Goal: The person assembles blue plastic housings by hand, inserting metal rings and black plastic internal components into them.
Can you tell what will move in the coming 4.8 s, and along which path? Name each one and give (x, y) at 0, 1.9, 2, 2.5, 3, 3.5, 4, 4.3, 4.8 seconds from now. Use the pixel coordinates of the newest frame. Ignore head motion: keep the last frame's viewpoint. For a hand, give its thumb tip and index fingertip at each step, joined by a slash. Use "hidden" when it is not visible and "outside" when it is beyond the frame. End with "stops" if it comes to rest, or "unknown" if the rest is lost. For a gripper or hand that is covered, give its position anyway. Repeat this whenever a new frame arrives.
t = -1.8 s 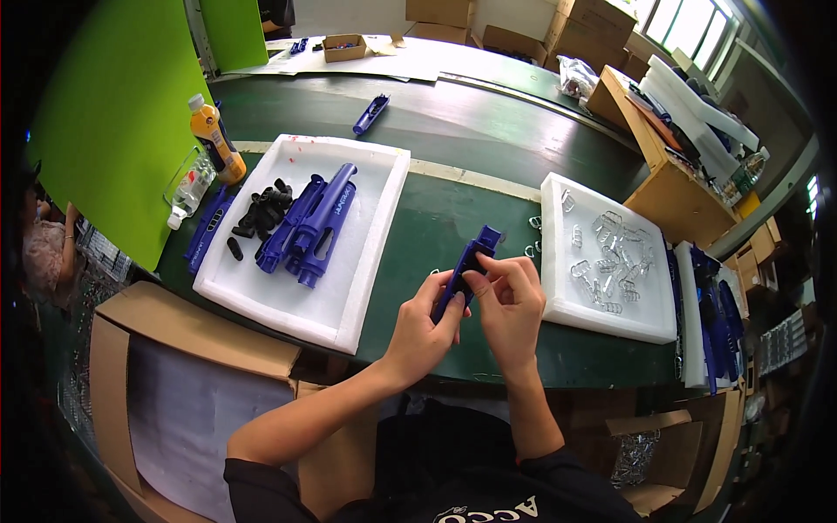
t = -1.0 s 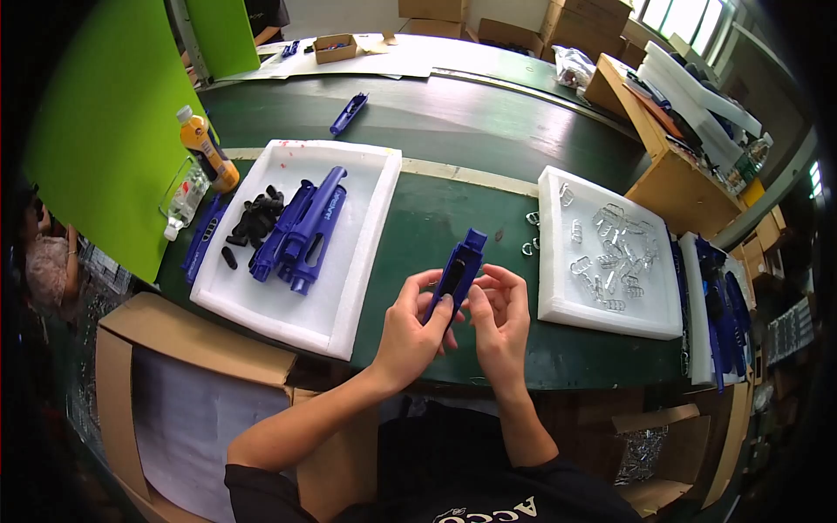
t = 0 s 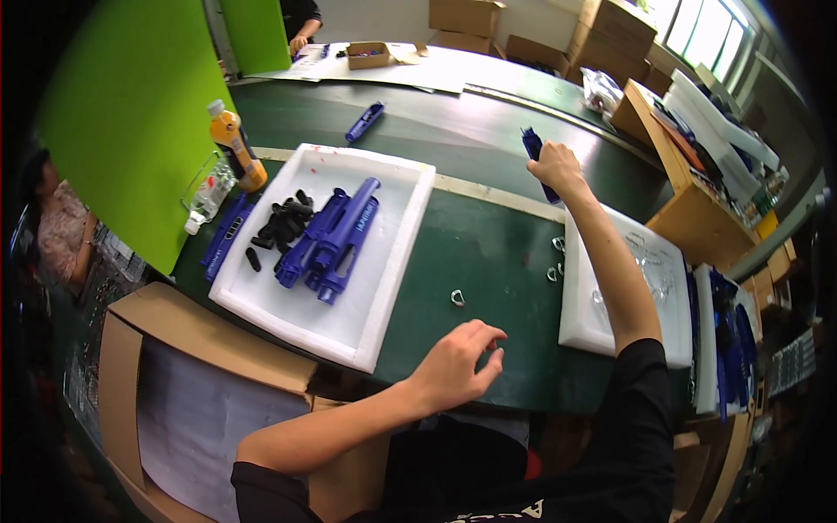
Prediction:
blue plastic housing: (540, 163) (492, 162) stops
blue plastic housing: (344, 228) (484, 235) (525, 285) (501, 332) (489, 331) (481, 322) (489, 324) (493, 330) (504, 336)
oval metal ring insert: hidden hidden hidden hidden (602, 255) (489, 308) (513, 312) (499, 326) hidden
left hand: (499, 354)/(502, 339) (494, 331)/(485, 324) (487, 327)/(466, 310) (507, 342)/(513, 342) (494, 330)/(501, 327) (503, 330)/(503, 314) (493, 339)/(502, 318) (498, 342)/(509, 333) (498, 343)/(500, 348)
right hand: (532, 166)/(547, 161) (478, 208)/(465, 182) (530, 261)/(512, 238) (603, 257)/(609, 240) (591, 260)/(601, 255) (515, 333)/(508, 308) (531, 312)/(530, 303) (514, 318)/(513, 313) (506, 319)/(490, 304)

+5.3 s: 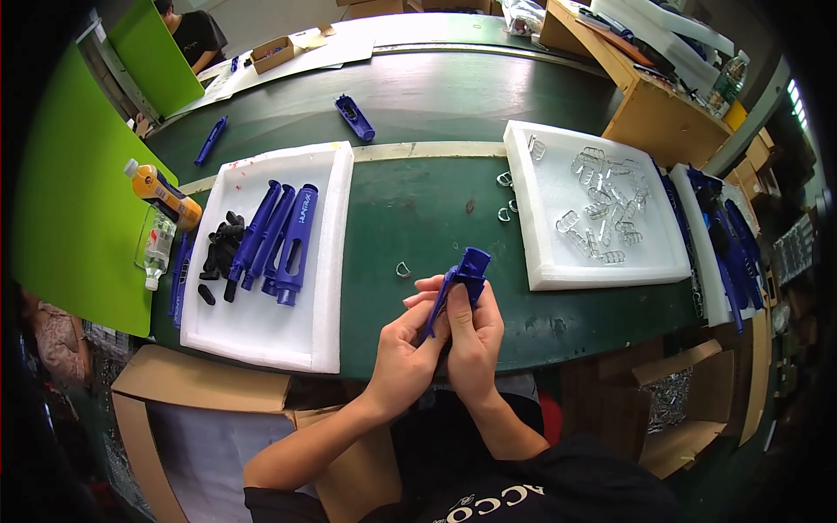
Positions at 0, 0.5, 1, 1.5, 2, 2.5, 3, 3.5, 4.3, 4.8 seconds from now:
blue plastic housing: (454, 301) (454, 298) (454, 301) (459, 300) (428, 287) (402, 282) (444, 296) (403, 281) (390, 272) (343, 298)
oval metal ring insert: hidden hidden hidden hidden (422, 292) (435, 295) (450, 298) (418, 270) (410, 252) hidden
left hand: (452, 316)/(459, 311) (447, 314)/(458, 317) (448, 321)/(457, 308) (448, 317)/(456, 318) (447, 309)/(439, 288) (393, 274)/(422, 271) (464, 325)/(436, 284) (438, 287)/(421, 276) (390, 250)/(414, 262) (369, 259)/(390, 239)
right hand: (463, 285)/(437, 285) (463, 282)/(444, 272) (457, 290)/(444, 283) (458, 286)/(443, 282) (486, 287)/(476, 253) (470, 293)/(458, 274) (473, 302)/(465, 275) (469, 279)/(465, 254) (232, 300)/(225, 292) (381, 228)/(389, 209)

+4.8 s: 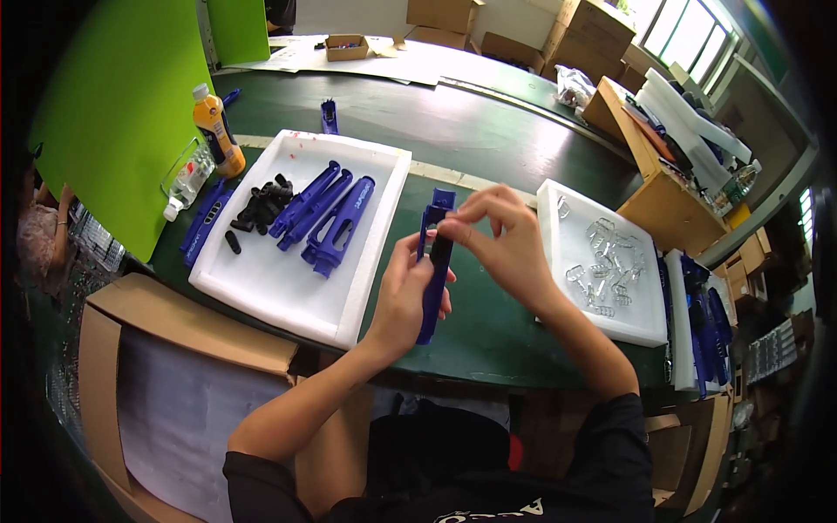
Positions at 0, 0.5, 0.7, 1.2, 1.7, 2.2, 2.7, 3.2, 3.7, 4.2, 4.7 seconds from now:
blue plastic housing: (433, 265) (436, 274) (439, 272) (455, 261) (468, 268) (436, 258) (456, 204) (514, 156) (499, 146) stops
blue plastic housing: (303, 199) (303, 199) (303, 199) (303, 199) (303, 199) (303, 199) (303, 199) (303, 199) (303, 199) (373, 146) (456, 307)
black plastic insert: (442, 248) (441, 260) (443, 261) (454, 267) (456, 269) (422, 246) (438, 201) hidden hidden hidden hidden
left hand: (422, 253)/(439, 244) (437, 272)/(442, 261) (440, 276)/(445, 260) (449, 281)/(449, 253) (453, 283)/(453, 260) (411, 251)/(420, 232) (401, 248)/(427, 247) (485, 309)/(476, 328) (484, 312)/(471, 331) (439, 270)/(440, 258) (457, 294)/(471, 301)
right hand: (446, 229)/(455, 217) (444, 253)/(450, 240) (448, 253)/(451, 241) (460, 256)/(460, 238) (459, 262)/(468, 250) (437, 299)/(458, 264) (456, 259)/(464, 222) (520, 173)/(530, 166) (349, 182)/(329, 177) (384, 185)/(397, 180) (509, 325)/(510, 315)

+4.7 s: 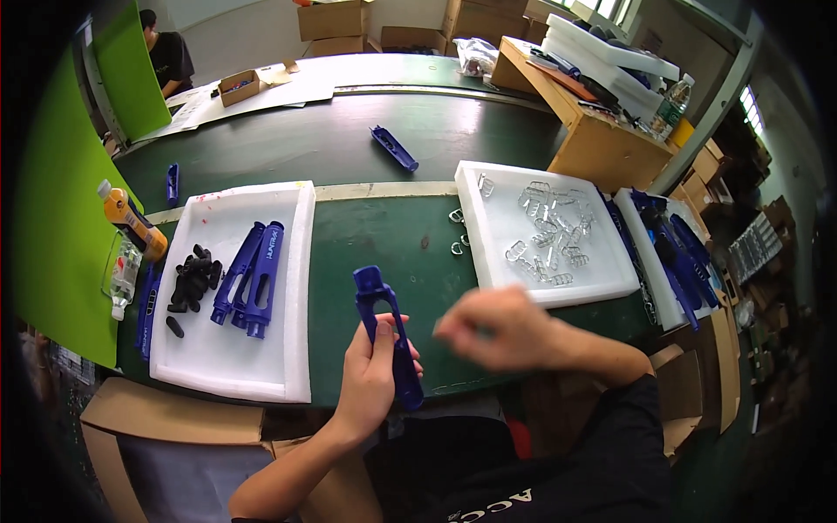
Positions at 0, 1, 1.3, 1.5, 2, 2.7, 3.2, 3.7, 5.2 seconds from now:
blue plastic housing: (387, 335) (383, 327) (385, 330) (387, 326) (389, 323) (389, 325) (396, 325) (402, 318) (425, 329)
oval metal ring insert: hidden (485, 256) (470, 288) (468, 284) (445, 301) (429, 349) (431, 327) (403, 321) hidden
left hand: (385, 320)/(405, 321) (377, 315)/(393, 317) (379, 318)/(395, 318) (381, 316)/(395, 317) (403, 327)/(396, 315) (413, 346)/(390, 324) (404, 356)/(401, 320) (405, 332)/(406, 324) (417, 348)/(416, 330)
right hand: (447, 339)/(446, 327) (486, 257)/(495, 245) (469, 292)/(475, 280) (470, 284)/(476, 271) (450, 292)/(453, 278) (437, 362)/(419, 342) (434, 309)/(429, 299) (420, 310)/(423, 302) (435, 319)/(400, 335)

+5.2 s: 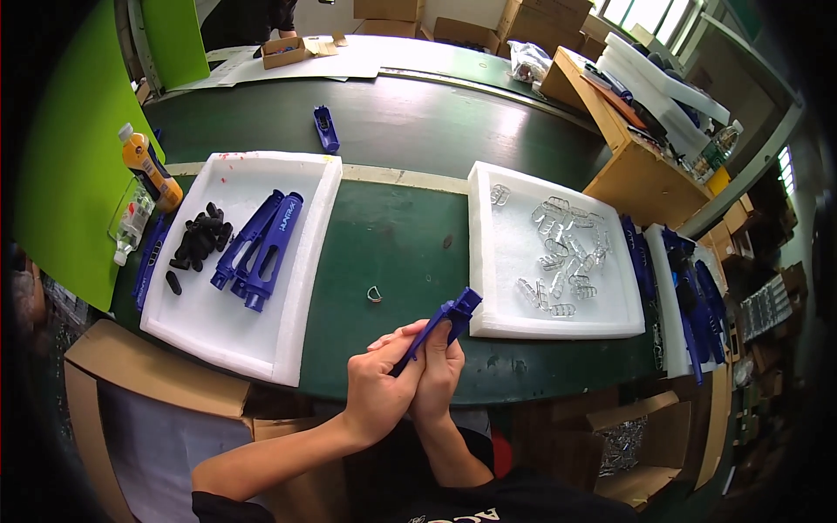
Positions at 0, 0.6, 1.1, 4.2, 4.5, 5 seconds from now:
blue plastic housing: (434, 332) (433, 320) (435, 323) (353, 304) stops
left hand: (422, 349)/(425, 331) (435, 355)/(427, 303) (441, 369)/(427, 294) (335, 273)/(388, 271) stops
right hand: (447, 324)/(407, 333) (486, 324)/(470, 300) (470, 325)/(452, 306) (385, 296)/(387, 249) (392, 292)/(393, 251) (392, 290)/(397, 259)

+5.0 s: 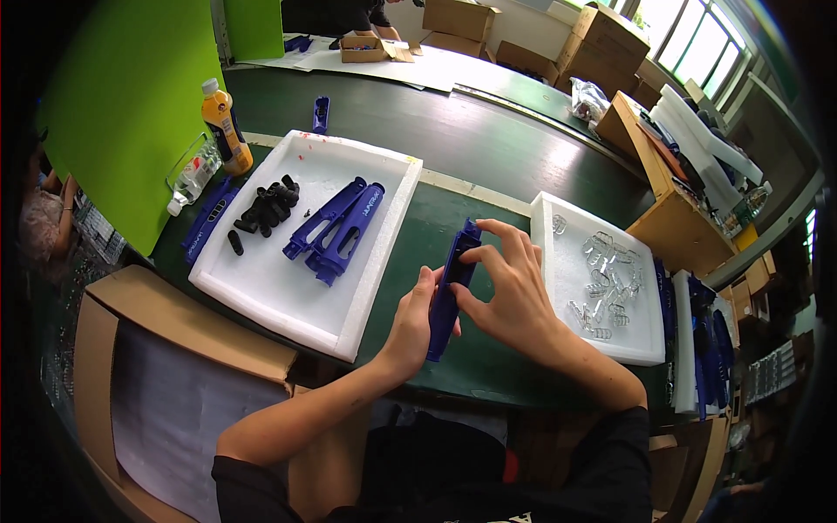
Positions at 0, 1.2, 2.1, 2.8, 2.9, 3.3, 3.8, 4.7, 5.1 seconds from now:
blue plastic housing: (451, 290) (487, 298) (520, 139) (519, 166) stops
blue plastic housing: (324, 217) (324, 217) (324, 217) (324, 217) (324, 217) (319, 217) (451, 262) (453, 314) (451, 315)
black plastic insert: (460, 269) (482, 300) hidden hidden hidden hidden hidden hidden hidden
left hand: (422, 266)/(460, 275) (482, 337)/(479, 265) (472, 333)/(472, 310) (470, 329)/(469, 325) (472, 327)/(472, 324) (461, 309)/(460, 308) (427, 269)/(443, 273) (460, 314)/(462, 299) (454, 319)/(457, 304)
right hand: (464, 287)/(474, 260) (506, 298)/(488, 282) (517, 151)/(522, 145) (391, 163)/(387, 157) (350, 190)/(339, 176) (339, 214)/(335, 197) (453, 263)/(469, 263) (585, 257)/(594, 249) (584, 253)/(590, 245)

